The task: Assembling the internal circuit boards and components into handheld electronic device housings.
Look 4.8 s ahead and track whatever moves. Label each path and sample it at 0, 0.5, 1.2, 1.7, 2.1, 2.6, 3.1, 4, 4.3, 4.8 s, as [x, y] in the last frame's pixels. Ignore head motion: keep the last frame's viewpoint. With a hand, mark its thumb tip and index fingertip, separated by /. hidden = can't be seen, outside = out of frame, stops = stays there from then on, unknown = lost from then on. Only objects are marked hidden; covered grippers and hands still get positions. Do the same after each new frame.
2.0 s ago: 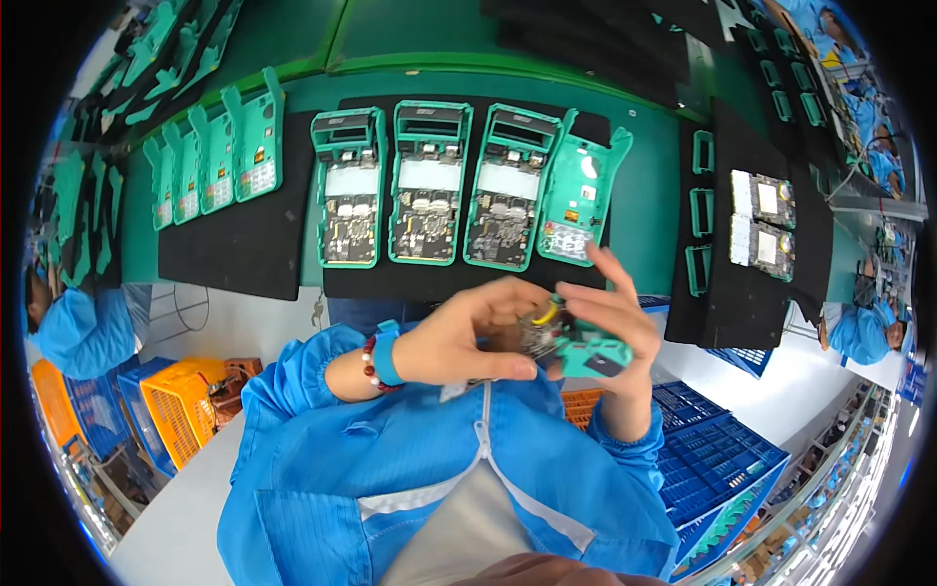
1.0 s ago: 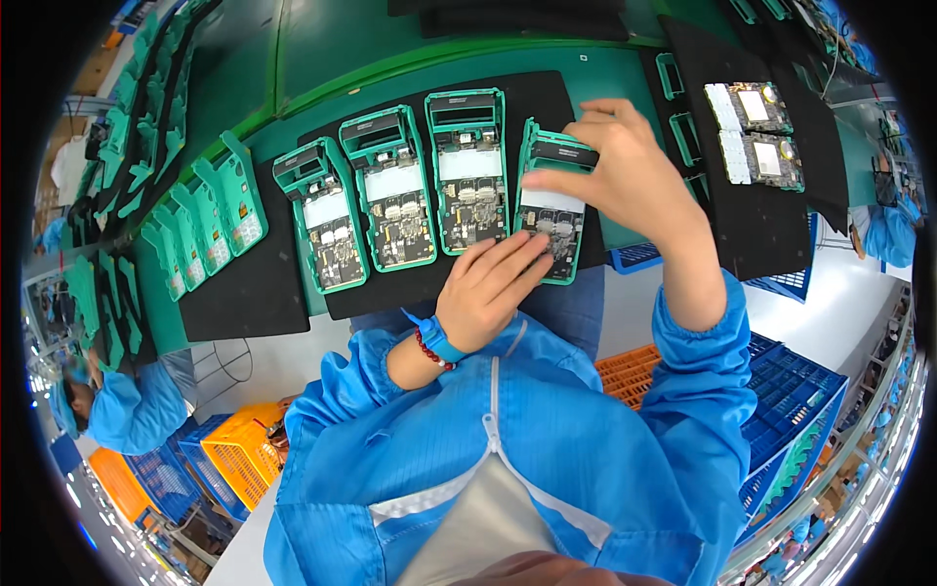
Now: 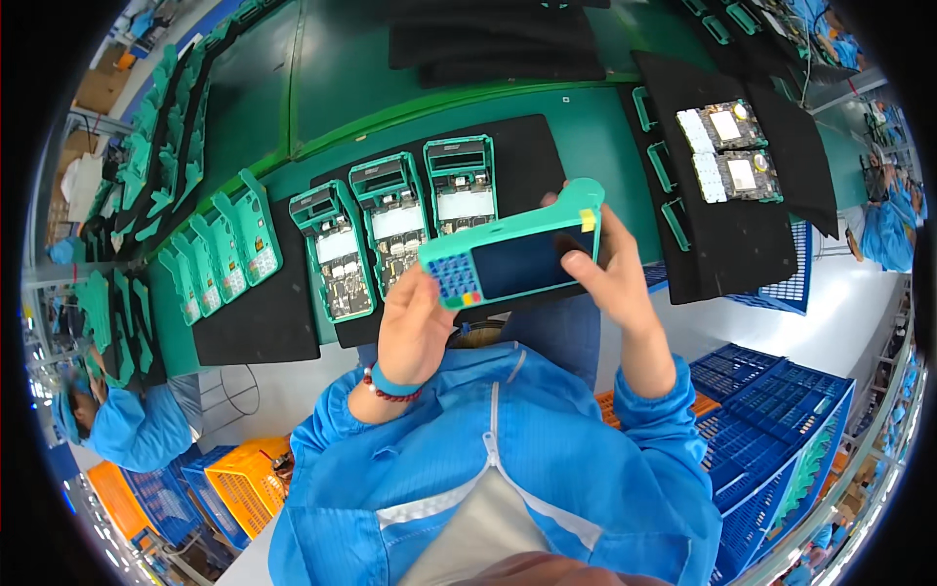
circuit board with green bracket: hidden hidden [560, 245] [535, 213] [469, 212] [438, 176] [337, 45] [305, 18] stops
green terminal housing: [509, 256] [496, 277] [560, 248] [536, 217] [469, 215] [439, 179] [337, 46] [305, 20] stops
black foam tray: [524, 161] [524, 161] [524, 161] [524, 161] [366, 231] [342, 259] [299, 137] [296, 83] stops
green housing with circuit board: [337, 251] [337, 251] [337, 251] [337, 251] [278, 229] [240, 266] [238, 178] [271, 122] stops
green housing with circuit board: [395, 224] [395, 224] [395, 224] [395, 224] [335, 214] [293, 227] [267, 126] [275, 80] stops
green housing with circuit board: [463, 190] [463, 190] [463, 190] [463, 190] [396, 199] [353, 191] [299, 84] [285, 48] stops
black foam tray: [261, 308] [261, 308] [261, 308] [261, 308] [261, 308] [261, 308] [261, 308] [303, 287] [296, 290] [469, 264]
green terminal housing: [182, 286] [182, 286] [182, 286] [182, 286] [182, 286] [182, 286] [182, 286] [206, 276] [209, 281] [359, 232]
green terminal housing: [202, 274] [202, 274] [202, 274] [202, 274] [202, 274] [202, 274] [202, 274] [232, 259] [236, 263] [419, 209]
green terminal housing: [225, 256] [225, 256] [225, 256] [225, 256] [225, 256] [225, 256] [225, 256] [260, 240] [267, 241] [472, 184]
green terminal housing: [255, 234] [255, 234] [255, 234] [255, 234] [255, 234] hidden hidden [299, 214] [305, 214] [523, 163]
left hand: [417, 283]/[444, 251] [404, 291]/[453, 269] [524, 349]/[543, 316] [343, 299]/[319, 264] [255, 252]/[278, 243] [239, 318]/[257, 295] [261, 192]/[256, 181] [211, 309]/[186, 313] [220, 315]/[213, 309] [373, 303]/[350, 269]
right hand: [557, 256]/[572, 198] [506, 292]/[558, 219] [596, 256]/[577, 222] [554, 217]/[592, 181] [503, 212]/[528, 182] [487, 185]/[489, 127] [389, 46]/[366, 51] [357, 259]/[348, 216] [342, 291]/[348, 231] [546, 221]/[578, 186]

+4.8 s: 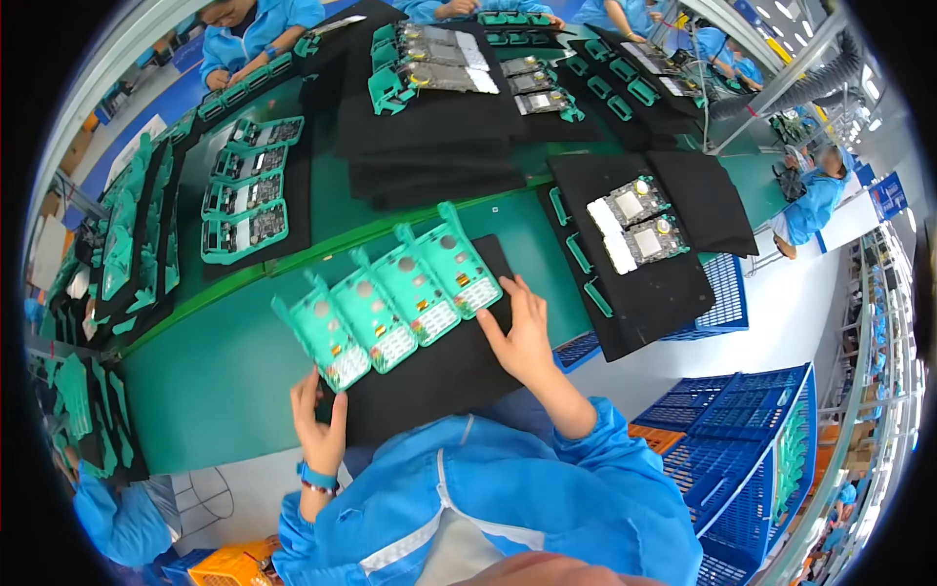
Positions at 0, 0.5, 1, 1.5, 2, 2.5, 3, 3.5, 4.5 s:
green terminal housing: [325, 337] [323, 313] [320, 340] stops
green terminal housing: [458, 267] [464, 261] [469, 295] stops
circuit board with green bracket: [647, 243] [647, 243] [647, 243] [534, 284] [415, 360] [419, 375] [429, 385] [445, 406] [443, 377]
left hand: [342, 399]/[318, 370] [393, 365]/[376, 354] [338, 380]/[312, 346] [386, 399]/[364, 358] [433, 385]/[406, 336] [441, 399]/[411, 340] [455, 406]/[432, 348] [434, 384]/[439, 366] [437, 406]/[434, 387]
right hand: [484, 314]/[508, 279] [451, 337]/[456, 317] [611, 296]/[633, 278] [552, 286]/[549, 312] [457, 362]/[457, 303] [454, 376]/[445, 357] [457, 361]/[459, 360] [492, 354]/[492, 362] [441, 392]/[456, 365]

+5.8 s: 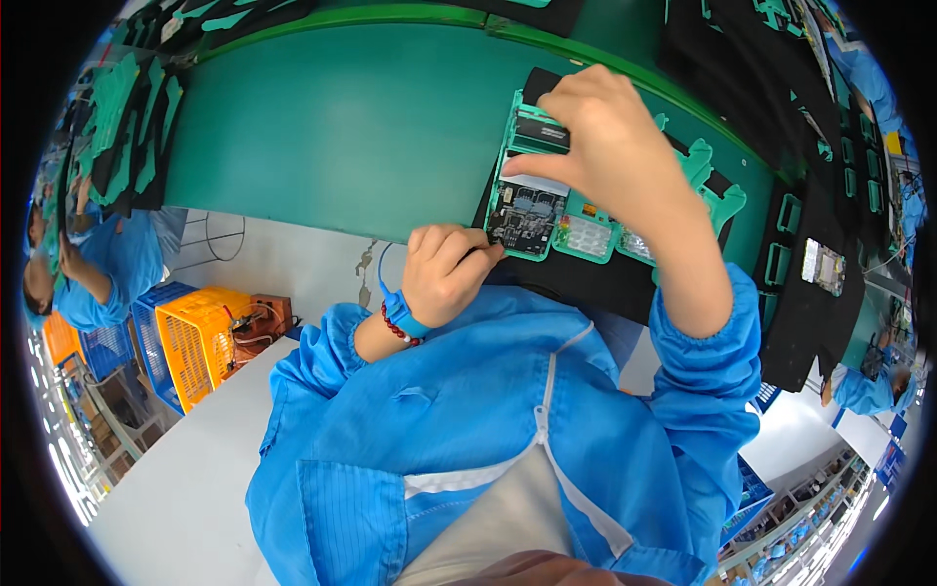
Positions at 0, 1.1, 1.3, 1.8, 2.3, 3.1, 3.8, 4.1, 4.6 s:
green terminal housing: [530, 183] [466, 156] [487, 215] [426, 183] [503, 156] [492, 150] [492, 147] [504, 153] [522, 167]
circuit board with green bracket: [533, 188] hidden hidden hidden [529, 169] [518, 160] [503, 154] [511, 157] [522, 170]
left hand: [490, 257]/[496, 249] [363, 192]/[391, 161] [385, 216]/[417, 189] [294, 228]/[337, 186] [443, 213]/[463, 190] [431, 154]/[427, 113] [432, 143]/[427, 101] [441, 153]/[435, 109] [440, 162]/[433, 121]
right hand: [522, 165]/[548, 115] [563, 208]/[622, 131] [519, 241]/[572, 165] [521, 287]/[602, 195] [570, 343]/[570, 323] [644, 356]/[650, 376] [682, 466]/[681, 468] [771, 370]/[772, 358] [817, 265]/[816, 253]

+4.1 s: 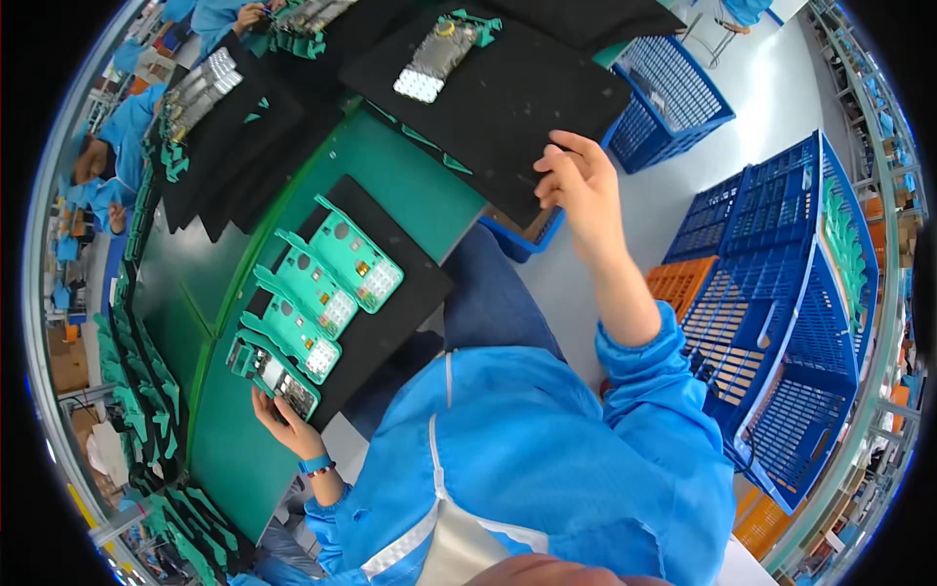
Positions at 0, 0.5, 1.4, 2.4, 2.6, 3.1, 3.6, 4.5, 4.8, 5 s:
circuit board with green bracket: [439, 56] [447, 58] [299, 374] [313, 386] [319, 385] [335, 392] [327, 382] [316, 364] [327, 397] [292, 313]
left hand: [276, 401]/[253, 389] [274, 407]/[252, 399] [351, 383]/[309, 337] [355, 395]/[315, 344] [359, 396]/[332, 341] [345, 380]/[343, 352] [342, 373]/[332, 354] [354, 383]/[331, 366] [343, 385]/[349, 358] [348, 377]/[338, 363]
right hand: [542, 157]/[546, 141] [449, 59]/[443, 55] [324, 336]/[299, 314] [337, 354]/[334, 344] [332, 335]/[342, 335] [375, 346]/[366, 337] [359, 349]/[334, 326] [360, 379]/[334, 325] [377, 391]/[329, 341] [299, 285]/[284, 235]

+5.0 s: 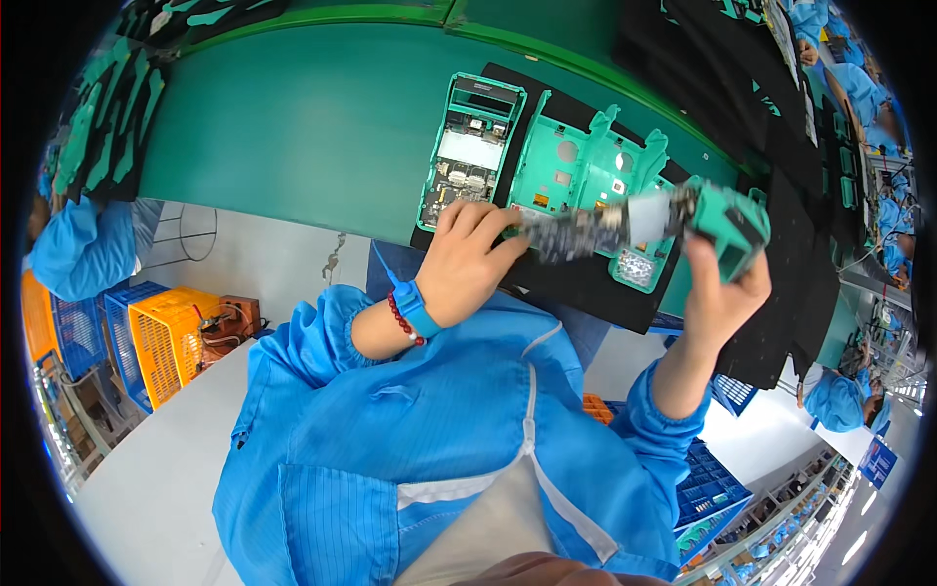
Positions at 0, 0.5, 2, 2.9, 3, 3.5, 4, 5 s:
green terminal housing: [550, 168] [544, 204] [506, 220] [513, 242] [521, 249] [510, 261] [541, 164] [531, 162]
circuit board with green bracket: [637, 223] [554, 197] hidden hidden hidden hidden [543, 164] [531, 163]
left hand: [505, 253]/[524, 241] [493, 265]/[503, 261] [397, 215]/[439, 188] [407, 217]/[449, 209] [410, 219]/[458, 217] [400, 227]/[443, 228] [501, 243]/[525, 226] [486, 244]/[511, 222]
right hand: [678, 237]/[717, 204] [570, 191]/[599, 142] [526, 254]/[588, 214] [532, 298]/[596, 206] [540, 299]/[597, 219] [531, 310]/[592, 226] [663, 283]/[693, 262] [771, 340]/[759, 348]

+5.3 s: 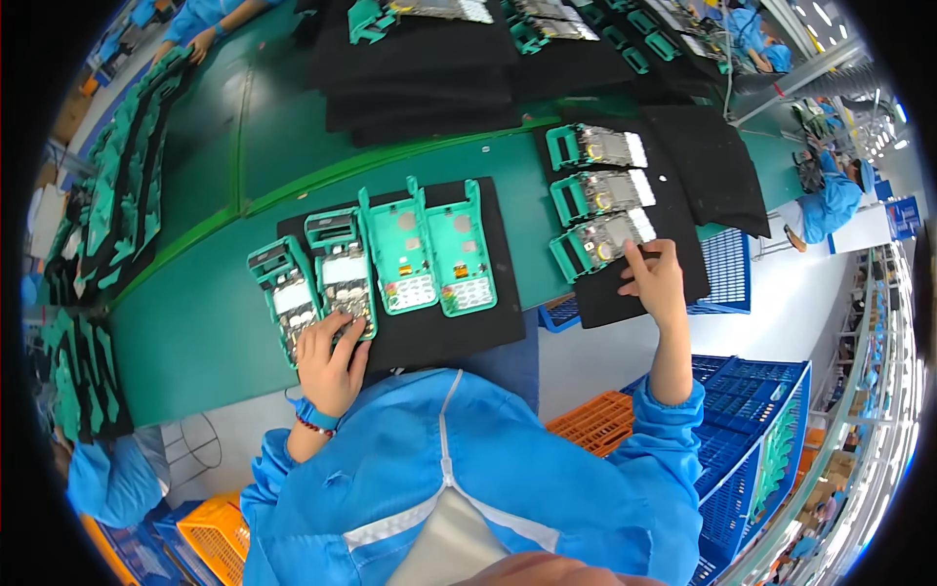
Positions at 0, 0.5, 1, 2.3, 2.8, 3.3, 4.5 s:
circuit board with green bracket: [605, 242] [542, 284] [424, 325] [437, 362] [442, 369] [441, 349] [455, 346]
left hand: [363, 345]/[361, 323] [377, 329]/[440, 314] [425, 355]/[400, 292] [421, 371]/[414, 341] [417, 371]/[418, 346] [417, 364]/[414, 347] [426, 375]/[422, 357]
right hand: [627, 244]/[645, 249] [526, 310]/[535, 305] [428, 342]/[415, 294] [446, 378]/[438, 303] [451, 369]/[449, 316] [419, 356]/[431, 316] [427, 360]/[433, 333]

